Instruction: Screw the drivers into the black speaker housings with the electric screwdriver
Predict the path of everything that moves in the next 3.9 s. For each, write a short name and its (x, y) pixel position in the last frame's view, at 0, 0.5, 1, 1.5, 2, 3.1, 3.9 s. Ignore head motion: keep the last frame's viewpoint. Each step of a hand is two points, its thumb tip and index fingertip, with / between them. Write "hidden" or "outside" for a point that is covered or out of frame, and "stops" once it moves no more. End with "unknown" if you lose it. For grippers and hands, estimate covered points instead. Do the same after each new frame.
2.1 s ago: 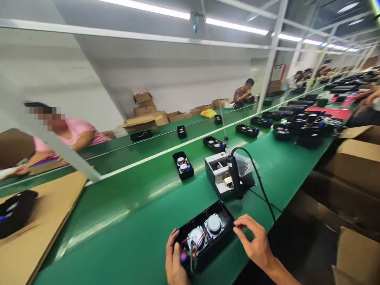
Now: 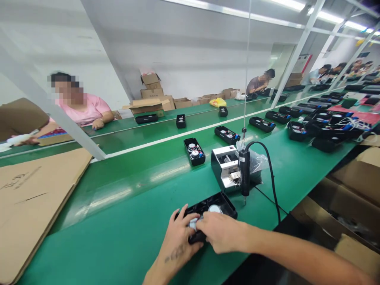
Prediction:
black speaker housing with two drivers: (209, 215) (201, 216) (204, 216) (204, 216) (198, 212) (197, 209) (196, 208)
left hand: (197, 242)/(200, 237) (199, 230)/(188, 227) (201, 230)/(191, 230) (200, 232)/(191, 231) (196, 225)/(187, 222) (194, 219)/(189, 217) (195, 215)/(191, 214)
right hand: (208, 240)/(200, 232) (201, 229)/(193, 219) (201, 228)/(194, 223) (202, 233)/(196, 223) (198, 217)/(195, 213) (199, 209)/(199, 206) (192, 207)/(197, 206)

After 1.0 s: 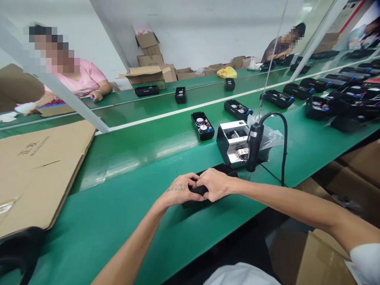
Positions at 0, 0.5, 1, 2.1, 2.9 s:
black speaker housing with two drivers: (208, 187) (207, 187) (202, 183) (201, 181) (200, 179)
left hand: (205, 199)/(195, 198) (203, 200)/(195, 199) (200, 194)/(191, 191) (198, 189)/(193, 187) (199, 186)/(195, 184)
right hand: (205, 196)/(197, 192) (205, 201)/(199, 192) (201, 187)/(199, 184) (203, 181)/(203, 178) (196, 178)/(201, 178)

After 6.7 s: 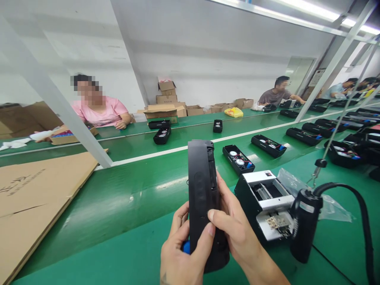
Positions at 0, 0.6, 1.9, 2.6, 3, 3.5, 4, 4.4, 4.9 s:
black speaker housing with two drivers: (205, 204) (205, 205) (196, 201) (200, 226) (200, 225) (197, 213) (199, 201) (200, 200) (170, 193)
left hand: (209, 219)/(206, 214) (212, 221)/(208, 214) (199, 216)/(201, 206) (188, 261)/(188, 253) (188, 256)/(188, 252) (192, 230)/(195, 231) (207, 215)/(205, 217) (206, 217)/(202, 213) (175, 205)/(174, 199)
right hand: (208, 210)/(208, 172) (210, 205)/(210, 170) (212, 185)/(209, 171) (222, 178)/(222, 170) (221, 178)/(221, 170) (210, 185)/(226, 165) (206, 206)/(213, 167) (207, 209)/(211, 164) (205, 208)/(209, 184)

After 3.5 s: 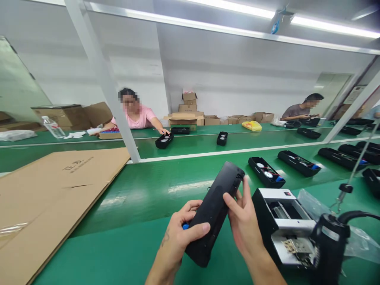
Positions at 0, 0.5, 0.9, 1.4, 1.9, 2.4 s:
black speaker housing with two drivers: (214, 214) (216, 204) (217, 202) (189, 193) (148, 219) (148, 217)
left hand: (211, 226)/(211, 230) (223, 218)/(220, 220) (222, 219)/(217, 216) (193, 204)/(191, 199) (150, 236)/(154, 226) (153, 233)/(155, 225)
right hand: (228, 191)/(243, 175) (223, 208)/(230, 176) (225, 211)/(229, 173) (221, 211)/(225, 191) (203, 264)/(199, 247) (202, 263)/(199, 258)

